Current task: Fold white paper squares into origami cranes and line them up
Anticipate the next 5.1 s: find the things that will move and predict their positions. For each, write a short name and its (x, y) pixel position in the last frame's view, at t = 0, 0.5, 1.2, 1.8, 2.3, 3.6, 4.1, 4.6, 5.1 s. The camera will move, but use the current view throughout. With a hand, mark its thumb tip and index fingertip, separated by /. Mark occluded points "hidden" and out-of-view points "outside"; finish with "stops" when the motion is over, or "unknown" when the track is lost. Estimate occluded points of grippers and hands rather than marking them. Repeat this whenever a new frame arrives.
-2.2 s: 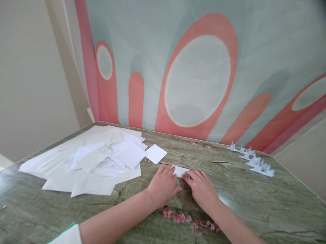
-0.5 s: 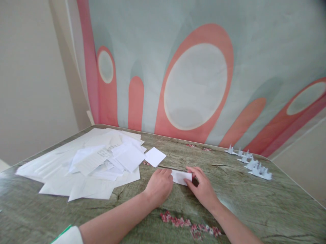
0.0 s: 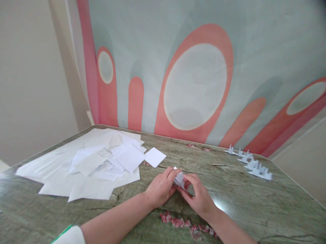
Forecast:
left hand: (174, 187)/(181, 173) (174, 186)/(178, 183) (171, 183)/(176, 180) (174, 175)/(171, 183) (175, 174)/(175, 170) (192, 211)/(186, 184) (176, 191)/(181, 187) stops
right hand: (183, 190)/(183, 177) (191, 180)/(181, 177) (190, 180)/(182, 175) (188, 176)/(189, 183) (188, 175)/(189, 181) (187, 176)/(187, 178) (188, 177)/(187, 179) (188, 177)/(184, 172) (179, 175)/(176, 176)

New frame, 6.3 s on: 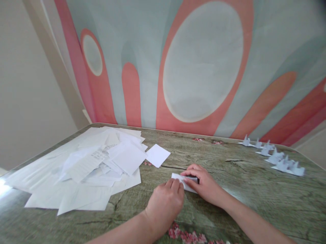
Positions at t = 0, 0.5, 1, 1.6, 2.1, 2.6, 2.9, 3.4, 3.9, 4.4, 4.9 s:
folded white paper square: (184, 182) (184, 182) (184, 182) (182, 186) (183, 189) (184, 194) (185, 190) (192, 166) stops
left hand: (177, 193)/(182, 188) (179, 193)/(182, 185) (178, 192)/(181, 189) (176, 183)/(173, 177) (175, 184)/(169, 182) (172, 186)/(170, 185) (174, 187)/(171, 184) (188, 171)/(188, 174) (189, 166)/(188, 168) (189, 165)/(186, 160) (188, 163)/(187, 165)
right hand: (184, 179)/(181, 177) (183, 180)/(181, 178) (183, 182)/(180, 177) (182, 184)/(180, 176) (182, 186)/(184, 180) (182, 192)/(185, 188) (183, 189)/(184, 189) (195, 169)/(192, 172) (194, 168)/(193, 173) (194, 167)/(194, 172) (195, 168)/(195, 168)

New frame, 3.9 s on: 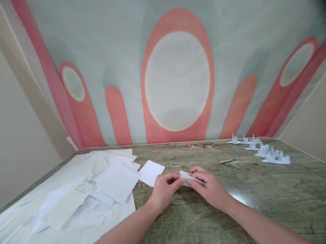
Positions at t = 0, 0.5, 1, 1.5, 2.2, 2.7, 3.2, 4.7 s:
left hand: (184, 180)/(185, 182) (184, 179)/(181, 173) (183, 177)/(183, 179) (182, 176)/(182, 179) (183, 177)/(182, 180) (182, 176)/(182, 180) (181, 176)/(180, 179) (189, 181)/(187, 188)
right hand: (190, 181)/(190, 187) (190, 180)/(191, 185) (191, 180)/(192, 180) (190, 178)/(190, 181) (189, 179)/(191, 185) (189, 180)/(189, 184) (189, 180)/(189, 185) (191, 176)/(190, 183)

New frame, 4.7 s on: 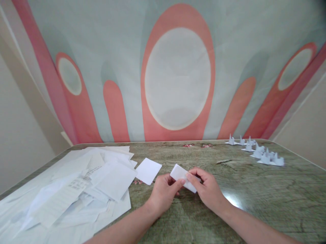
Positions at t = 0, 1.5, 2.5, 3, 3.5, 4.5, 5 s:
folded white paper square: (183, 178) (184, 177) (182, 177) (186, 172) (184, 172) (191, 206) (191, 207)
left hand: (186, 180)/(184, 187) (187, 181)/(187, 188) (192, 188)/(195, 194) (187, 185)/(188, 197) (181, 181)/(178, 179) (185, 209)/(186, 201) (186, 211)/(188, 202)
right hand: (188, 175)/(187, 181) (188, 174)/(187, 180) (188, 175)/(187, 180) (191, 171)/(189, 176) (189, 171)/(187, 174) unknown

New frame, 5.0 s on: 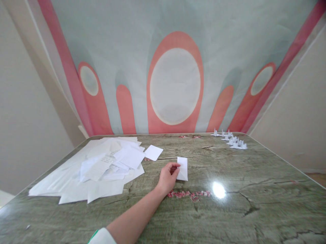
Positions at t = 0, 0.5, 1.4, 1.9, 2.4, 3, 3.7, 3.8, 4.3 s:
folded white paper square: (182, 169) (183, 170) (184, 173) stops
left hand: (179, 170)/(180, 167) (180, 171)/(182, 163) (182, 172)/(186, 164) (181, 171)/(184, 164) (181, 173)/(185, 164) (181, 173)/(185, 164) (187, 174)/(187, 167) stops

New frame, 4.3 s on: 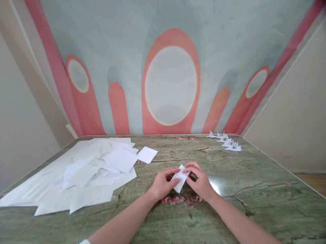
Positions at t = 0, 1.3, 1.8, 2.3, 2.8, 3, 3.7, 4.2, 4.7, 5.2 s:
left hand: (181, 181)/(181, 172) (177, 175)/(179, 170) (180, 178)/(180, 170) (180, 179)/(180, 171) (182, 181)/(181, 175) (183, 181)/(181, 176) (182, 180)/(181, 178) (182, 181)/(181, 177) (180, 177)/(179, 175) (182, 182)/(181, 175)

